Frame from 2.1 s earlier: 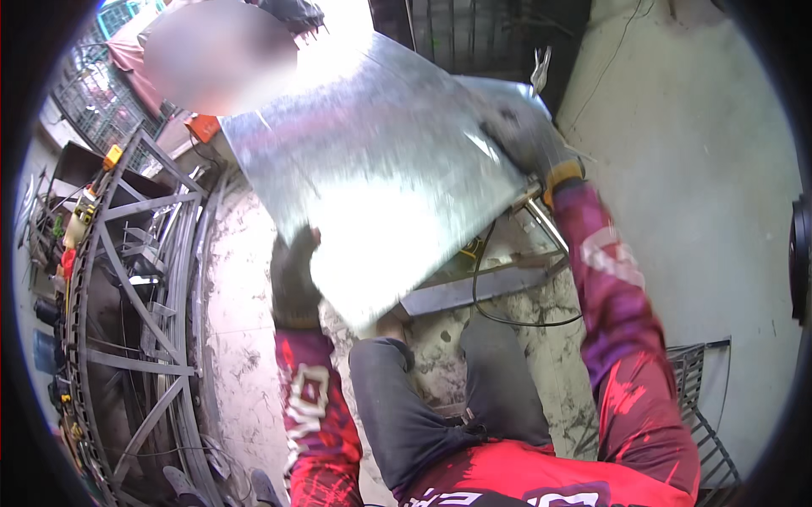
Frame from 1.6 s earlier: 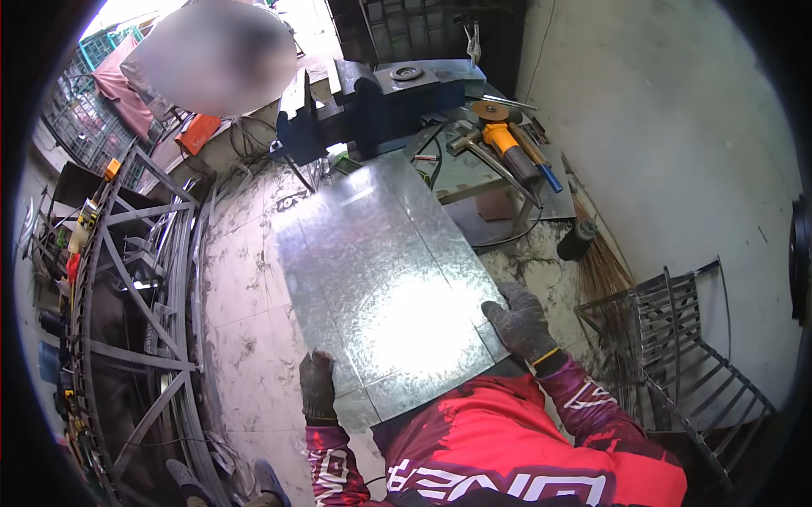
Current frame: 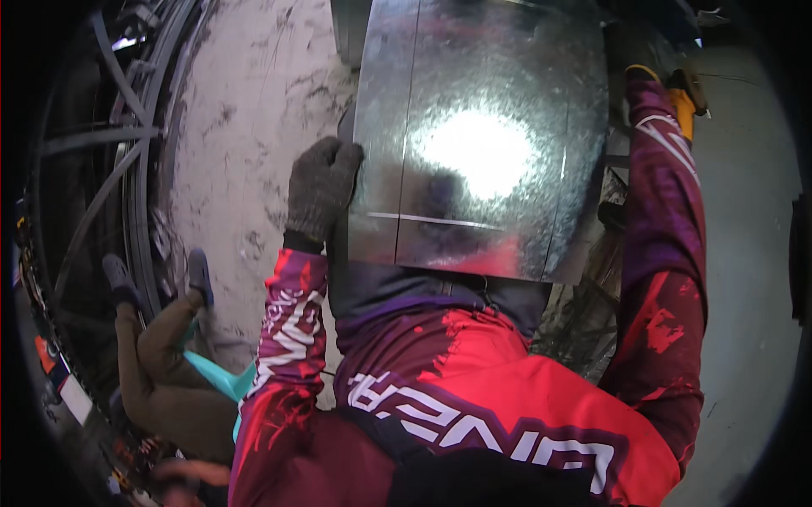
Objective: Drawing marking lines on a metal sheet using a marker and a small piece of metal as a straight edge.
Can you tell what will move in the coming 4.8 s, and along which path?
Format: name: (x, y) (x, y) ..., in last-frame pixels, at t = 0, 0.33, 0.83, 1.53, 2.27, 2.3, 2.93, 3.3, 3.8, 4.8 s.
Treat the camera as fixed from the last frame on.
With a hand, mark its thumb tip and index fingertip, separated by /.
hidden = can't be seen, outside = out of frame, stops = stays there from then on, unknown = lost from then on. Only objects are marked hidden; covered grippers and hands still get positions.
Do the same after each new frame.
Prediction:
galvanized metal sheet: (480, 127) (462, 136) (470, 132) (478, 108) (482, 142) (485, 143) (489, 158) (502, 164) (502, 164) (501, 175)
white marker pen: hidden hidden hidden (600, 173) (587, 164) (587, 165) (614, 184) (531, 297) (525, 372) (516, 267)
left hand: (352, 152)/(341, 165) (333, 157)/(326, 159) (344, 155)/(337, 155) (368, 117)/(372, 113) (380, 131)/(388, 120) (382, 132)/(390, 121) (387, 148)/(398, 137) (429, 303)/(419, 246) (469, 373)/(478, 351) (419, 247)/(430, 234)
right hand: (601, 31)/(603, 24) (599, 13)/outside (652, 47)/(658, 45) (584, 205)/(582, 184) (594, 209)/(601, 179) (596, 208)/(602, 182) (624, 214)/(632, 190) (556, 296)/(562, 273) (505, 371)/(504, 355) (470, 256)/(484, 244)

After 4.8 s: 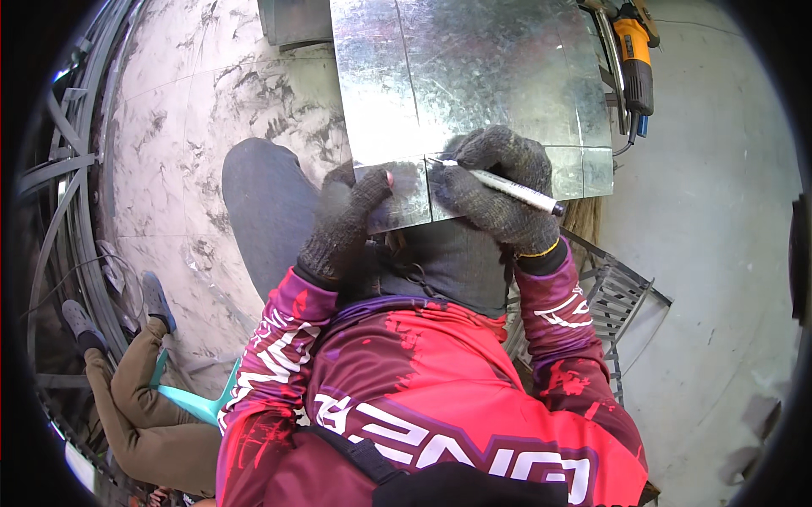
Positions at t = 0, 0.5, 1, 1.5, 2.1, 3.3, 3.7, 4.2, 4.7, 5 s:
white marker pen: (500, 185) (490, 191) (488, 191) (486, 190) (489, 191) (486, 193) (485, 190) (484, 191) (484, 195) (485, 199)
left hand: (387, 185)/(397, 172) (393, 179)/(388, 175) (382, 189)/(394, 164) (387, 172)/(386, 183) (390, 175)/(388, 172) (377, 183)/(378, 163) stops

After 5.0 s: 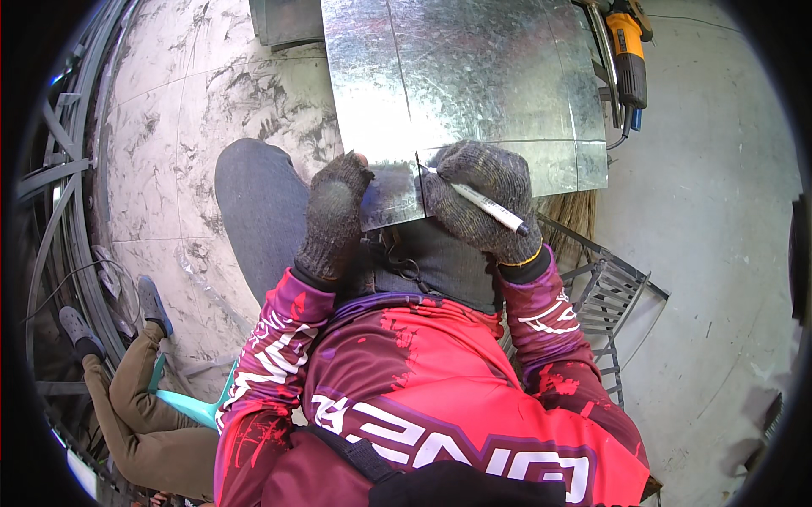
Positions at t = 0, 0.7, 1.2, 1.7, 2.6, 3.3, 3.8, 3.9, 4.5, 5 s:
white marker pen: (476, 198) (477, 206) (476, 202) (475, 201) (479, 208) (477, 210) (477, 210) (477, 213) (479, 218) (478, 222)
right hand: (429, 188)/(442, 174) (429, 189)/(445, 182) (430, 188)/(440, 178) (429, 188)/(437, 182) (431, 197)/(439, 187) (430, 196)/(438, 186) (432, 196)/(439, 183) (433, 199)/(440, 186) (436, 200)/(443, 192) (434, 208)/(442, 199)

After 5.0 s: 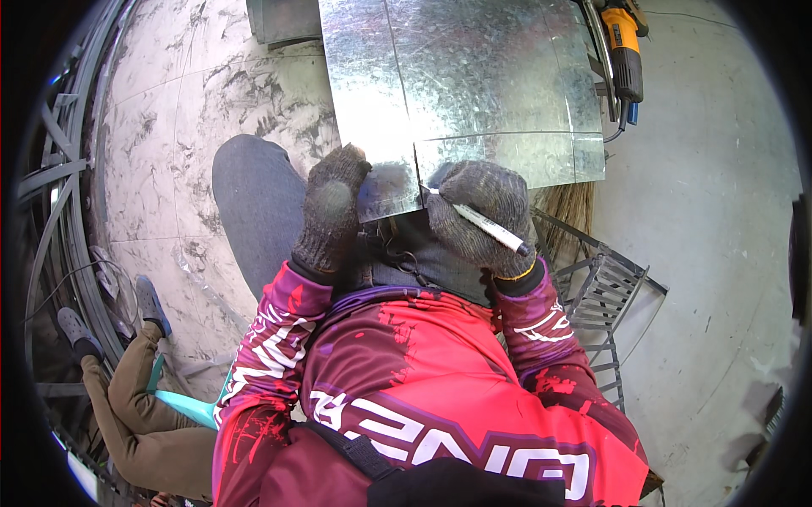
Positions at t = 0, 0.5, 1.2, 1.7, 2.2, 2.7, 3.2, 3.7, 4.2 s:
white marker pen: (476, 218) (475, 217) (475, 220) (478, 223) (482, 229) (482, 232) stops
right hand: (431, 204)/(439, 195) (430, 203)/(438, 197) (432, 208)/(440, 200) (433, 209)/(444, 203) (438, 212)/(447, 205) (438, 217)/(447, 205) (438, 218)/(449, 210) stops

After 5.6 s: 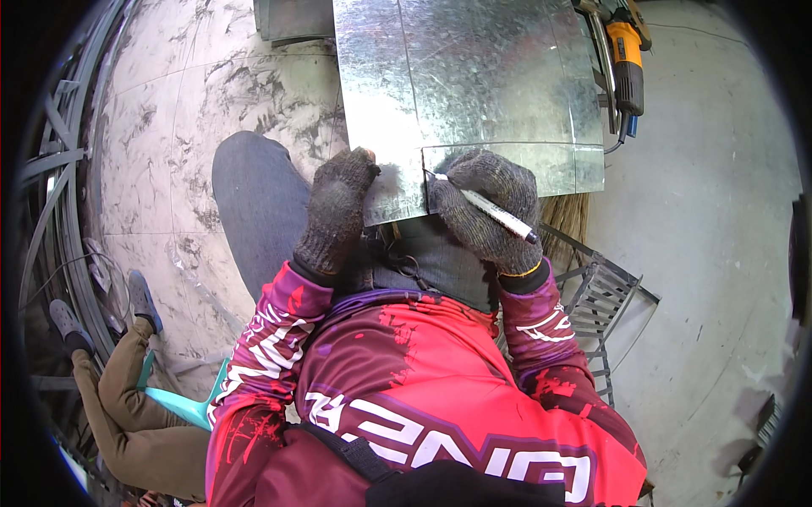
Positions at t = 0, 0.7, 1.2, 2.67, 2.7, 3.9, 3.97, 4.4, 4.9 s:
white marker pen: (482, 205) (482, 206) (482, 206) (486, 221) (486, 223) (487, 229) (487, 230) (485, 239) (519, 223)
right hand: (440, 189)/(445, 181) (438, 188)/(445, 181) (438, 188)/(443, 181) (442, 202)/(451, 199) (443, 203)/(452, 201) (443, 216)/(452, 207) (444, 218)/(452, 208) (445, 222)/(455, 216) (478, 212)/(491, 197)

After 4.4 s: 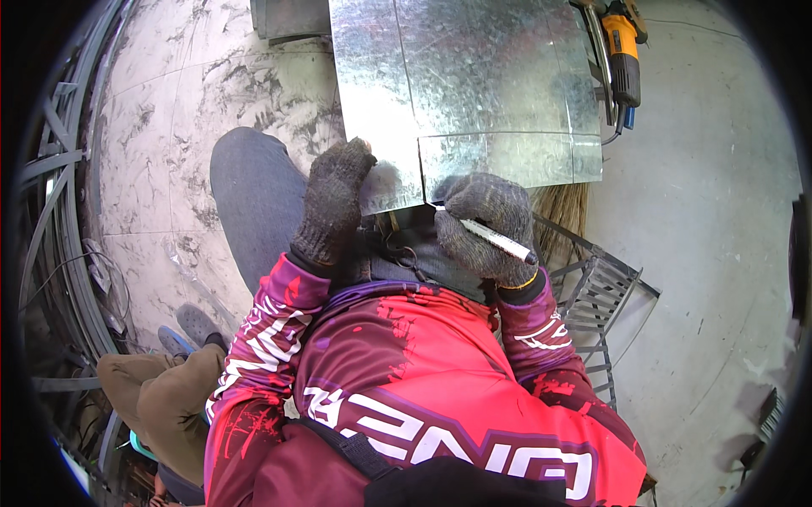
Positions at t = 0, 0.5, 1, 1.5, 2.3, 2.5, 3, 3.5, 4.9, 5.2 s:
galvanized metal sheet: (463, 68) (467, 61) (412, 61) (386, 69) (360, 75) (359, 75) (348, 72) (337, 71) (324, 64) (321, 64)
white marker pen: (483, 233) (518, 216) (584, 174) (559, 172) (527, 183) (525, 184) (518, 184) (512, 186) (504, 189) (502, 192)
left hand: (366, 172)/(373, 148) (366, 164)/(361, 147) (265, 156)/(258, 128) (232, 139)/(238, 128) (197, 141)/(220, 156) (195, 139)/(218, 156) (182, 143)/(208, 153) (175, 154)/(195, 138) (159, 156)/(181, 138) (154, 153)/(177, 152)
right hand: (443, 215)/(452, 209) (476, 205)/(489, 189) (549, 153)/(560, 146) (521, 154)/(531, 145) (488, 160)/(496, 154) (486, 159)/(492, 152) (482, 157)/(487, 155) (474, 159)/(478, 155) (461, 161)/(469, 159) (458, 162)/(464, 163)

